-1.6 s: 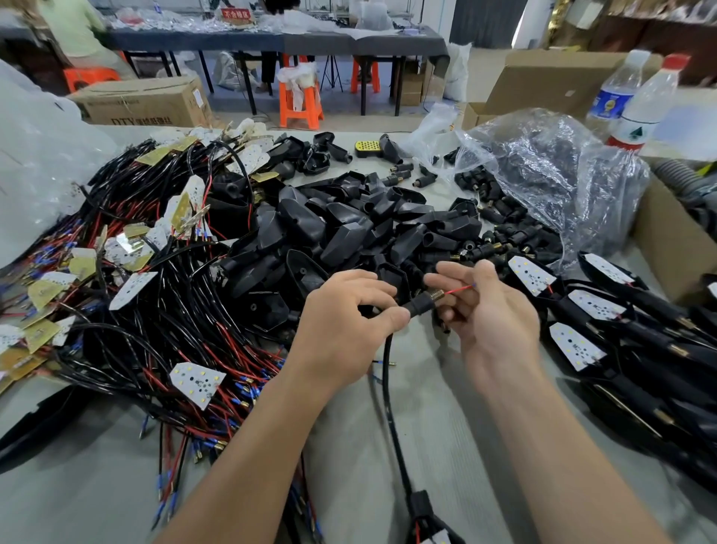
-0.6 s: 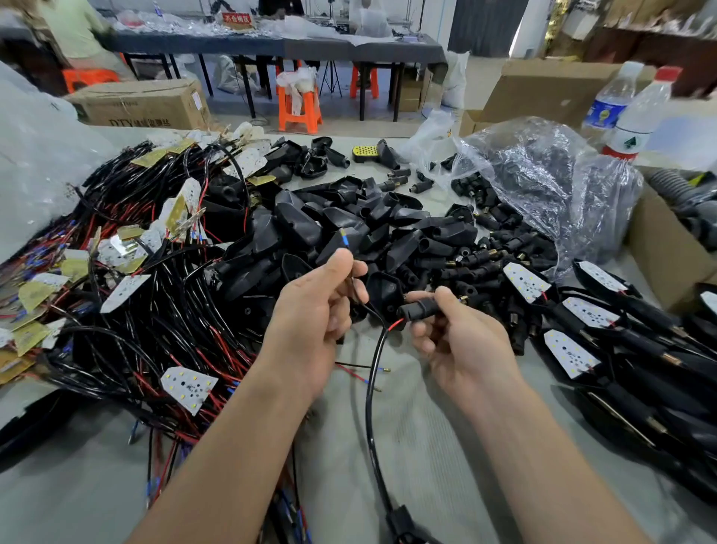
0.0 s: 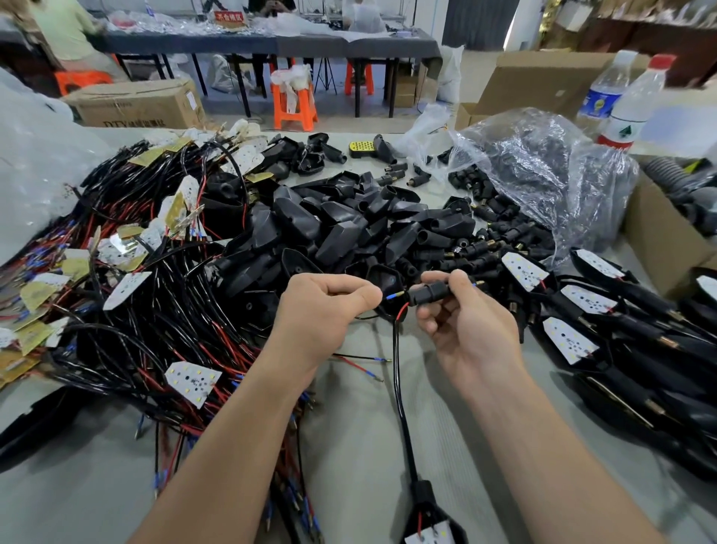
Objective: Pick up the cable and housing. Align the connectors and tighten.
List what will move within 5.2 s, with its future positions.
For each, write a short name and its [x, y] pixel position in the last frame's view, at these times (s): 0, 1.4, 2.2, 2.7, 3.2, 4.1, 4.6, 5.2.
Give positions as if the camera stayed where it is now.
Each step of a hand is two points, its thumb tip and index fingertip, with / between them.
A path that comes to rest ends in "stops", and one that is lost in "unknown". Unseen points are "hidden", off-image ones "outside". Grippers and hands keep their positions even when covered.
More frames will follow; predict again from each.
black lamp housing with LED board and cable: [430, 524] [442, 524] [446, 529] [448, 530] [447, 532] [454, 534] [455, 532] [456, 524]
left hand: [378, 288]/[381, 287] [386, 307]/[393, 309] [391, 296]/[397, 291] [391, 297]/[398, 299] [389, 286]/[395, 286] [390, 304]/[397, 315] [397, 296]/[401, 298] [392, 289]/[391, 293]

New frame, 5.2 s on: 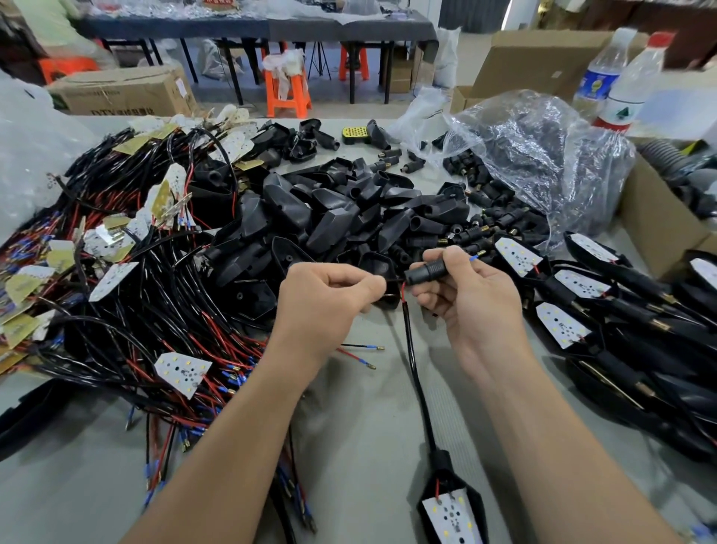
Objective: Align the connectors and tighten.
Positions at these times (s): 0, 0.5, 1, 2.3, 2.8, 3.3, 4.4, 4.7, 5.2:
black lamp housing with LED board and cable: [450, 508] [452, 513] [456, 501] [446, 491] [336, 402] [346, 362] [356, 291] [358, 295] [366, 300]
black threaded stem connector: [427, 273] [412, 280] [414, 276] [410, 288] [424, 344] [400, 292] [415, 279] [419, 288] [417, 289]
left hand: [385, 277]/[385, 281] [404, 292]/[396, 289] [401, 290]/[389, 284] [407, 303]/[415, 297] [418, 352]/[422, 372] [387, 299]/[409, 323] [366, 277]/[380, 273] [379, 286]/[386, 278] [388, 289]/[393, 280]
right hand: [446, 249]/[425, 259] [426, 253]/[405, 269] [431, 251]/[407, 265] [438, 247]/[413, 256] [560, 252]/[549, 253] [405, 290]/[393, 268] [422, 293]/[420, 267] [431, 297]/[421, 275] [427, 296]/[421, 275]

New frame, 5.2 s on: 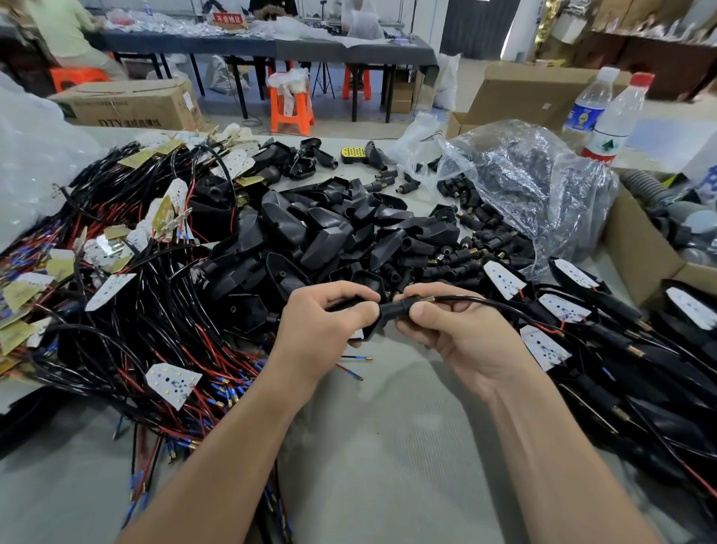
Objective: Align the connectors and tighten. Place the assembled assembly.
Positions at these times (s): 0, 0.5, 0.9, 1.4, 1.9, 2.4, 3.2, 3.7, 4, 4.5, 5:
black lamp housing with LED board and cable: [353, 316] [347, 323] [376, 299] [396, 281] [531, 273] [546, 277] stops
black threaded stem connector: [401, 307] [394, 308] [423, 282] [449, 282] [594, 283] stops
black plastic housing shell: hidden hidden hidden hidden hidden hidden hidden [182, 262] [148, 304] [202, 305] [329, 309]
black cable with white LED board: [171, 384] [171, 384] [171, 384] [171, 384] [171, 384] [171, 384] [171, 384] [171, 384] [161, 394] [305, 249] [408, 220]
left hand: [374, 306]/[380, 298] [352, 308]/[377, 295] [365, 307]/[380, 287] [346, 273]/[374, 284] [361, 309]/[376, 303] [375, 332]/[383, 287] [372, 310]/[368, 249] [152, 223]/[198, 224] [129, 269]/[169, 272] [182, 258]/[238, 280] [360, 302]/[366, 309]
right hand: [411, 314]/[406, 294] [388, 317]/[391, 300] [427, 283]/[423, 276] [457, 298]/[443, 273] [485, 321]/[484, 286] [398, 329]/[383, 322] [375, 325]/[372, 278] [323, 328]/[311, 314] [177, 396]/[207, 378] [314, 285]/[323, 277] [388, 260]/[393, 251]

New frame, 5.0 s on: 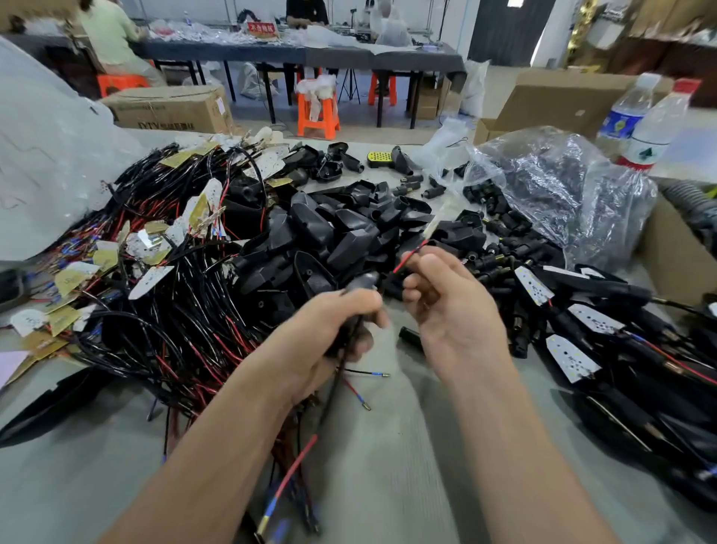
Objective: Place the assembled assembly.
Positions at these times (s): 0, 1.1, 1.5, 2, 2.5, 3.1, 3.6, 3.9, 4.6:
black plastic housing shell: [353, 308] [349, 319] [342, 318] [346, 323] [346, 313] [342, 321] [344, 325] [333, 312] [320, 305]
black cable with white LED board: [435, 224] [520, 209] [542, 239] [571, 246] [553, 266] [559, 282] [551, 301] [548, 304] [556, 293]
left hand: [384, 303]/[388, 310] [360, 325]/[380, 311] [337, 270]/[373, 302] [351, 281]/[377, 309] [350, 273]/[375, 287] [346, 273]/[377, 306] [351, 280]/[378, 308] [330, 269]/[361, 294] [310, 264]/[343, 285]
right hand: [412, 263]/[417, 254] [379, 297]/[375, 273] [424, 269]/[416, 262] [435, 263]/[429, 258] [419, 264]/[419, 265] [399, 271]/[400, 272] [410, 267]/[409, 281] [423, 263]/[419, 275] [407, 276]/[407, 281]

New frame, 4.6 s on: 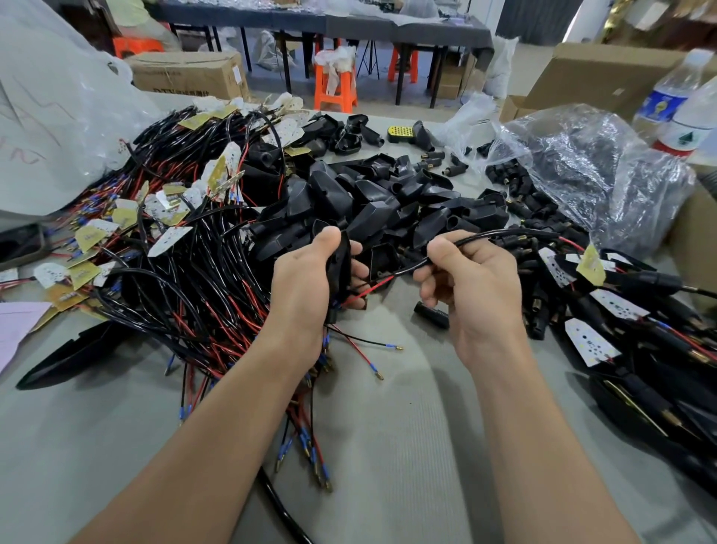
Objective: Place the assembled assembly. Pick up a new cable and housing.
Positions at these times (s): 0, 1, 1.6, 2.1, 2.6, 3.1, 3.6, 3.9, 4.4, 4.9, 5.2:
black plastic housing shell: [338, 273] [377, 285] [422, 247] [468, 237] [496, 240] [383, 267] [375, 272] [370, 271] [327, 254] [410, 373] [426, 391]
black cable with white LED board: [592, 266] [566, 297] [522, 264] [493, 224] [482, 205] [352, 255] [377, 269] [376, 267] [330, 248] [406, 380] [440, 400]
left hand: [330, 231]/[362, 254] [376, 251]/[395, 275] [374, 258]/[394, 282] [341, 248]/[364, 262] [417, 354]/[418, 372] [350, 243]/[362, 236] [371, 262]/[376, 231] [374, 256]/[372, 220] [314, 234]/[321, 225] [401, 383]/[403, 379] [386, 282]/[397, 292]
right hand: [428, 248]/[429, 252] [367, 302]/[390, 300] [412, 249]/[439, 229] [477, 237]/[467, 233] [496, 235]/[485, 231] [393, 273]/[381, 254] [389, 277]/[375, 257] [376, 289]/[365, 262] [437, 286]/[429, 283] [422, 267]/[393, 234] [397, 292]/[369, 285]

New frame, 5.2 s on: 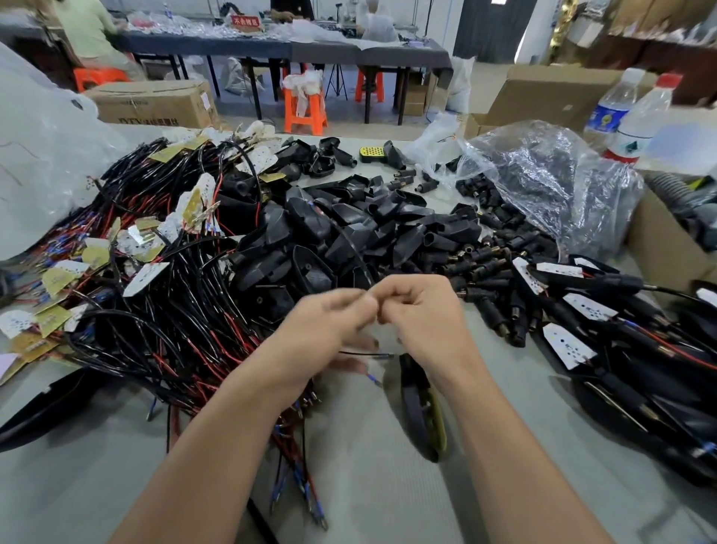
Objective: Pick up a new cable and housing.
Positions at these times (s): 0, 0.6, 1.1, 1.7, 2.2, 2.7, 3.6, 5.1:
black plastic housing shell: [420, 409] [453, 442] [438, 432] [438, 474] [441, 480] [447, 499] [443, 512] [453, 543]
black cable with white LED board: [435, 417] [458, 433] [452, 431] [451, 479] [454, 488] [462, 508] [454, 530] outside
black threaded stem connector: hidden hidden [419, 332] [394, 294] [415, 280] [420, 278] [402, 281] [416, 303]
left hand: [372, 303]/[384, 313] [272, 248]/[289, 247] [281, 251]/[310, 261] [335, 286]/[353, 286] [348, 285]/[363, 279] [359, 294]/[372, 289] [360, 301]/[367, 303] [361, 290]/[374, 301]
right hand: [383, 312]/[356, 308] [380, 378]/[352, 380] [427, 313]/[406, 311] [393, 301]/[401, 287] [419, 282]/[430, 273] [421, 267]/[420, 266] [399, 276]/[398, 267] [424, 278]/[408, 294]

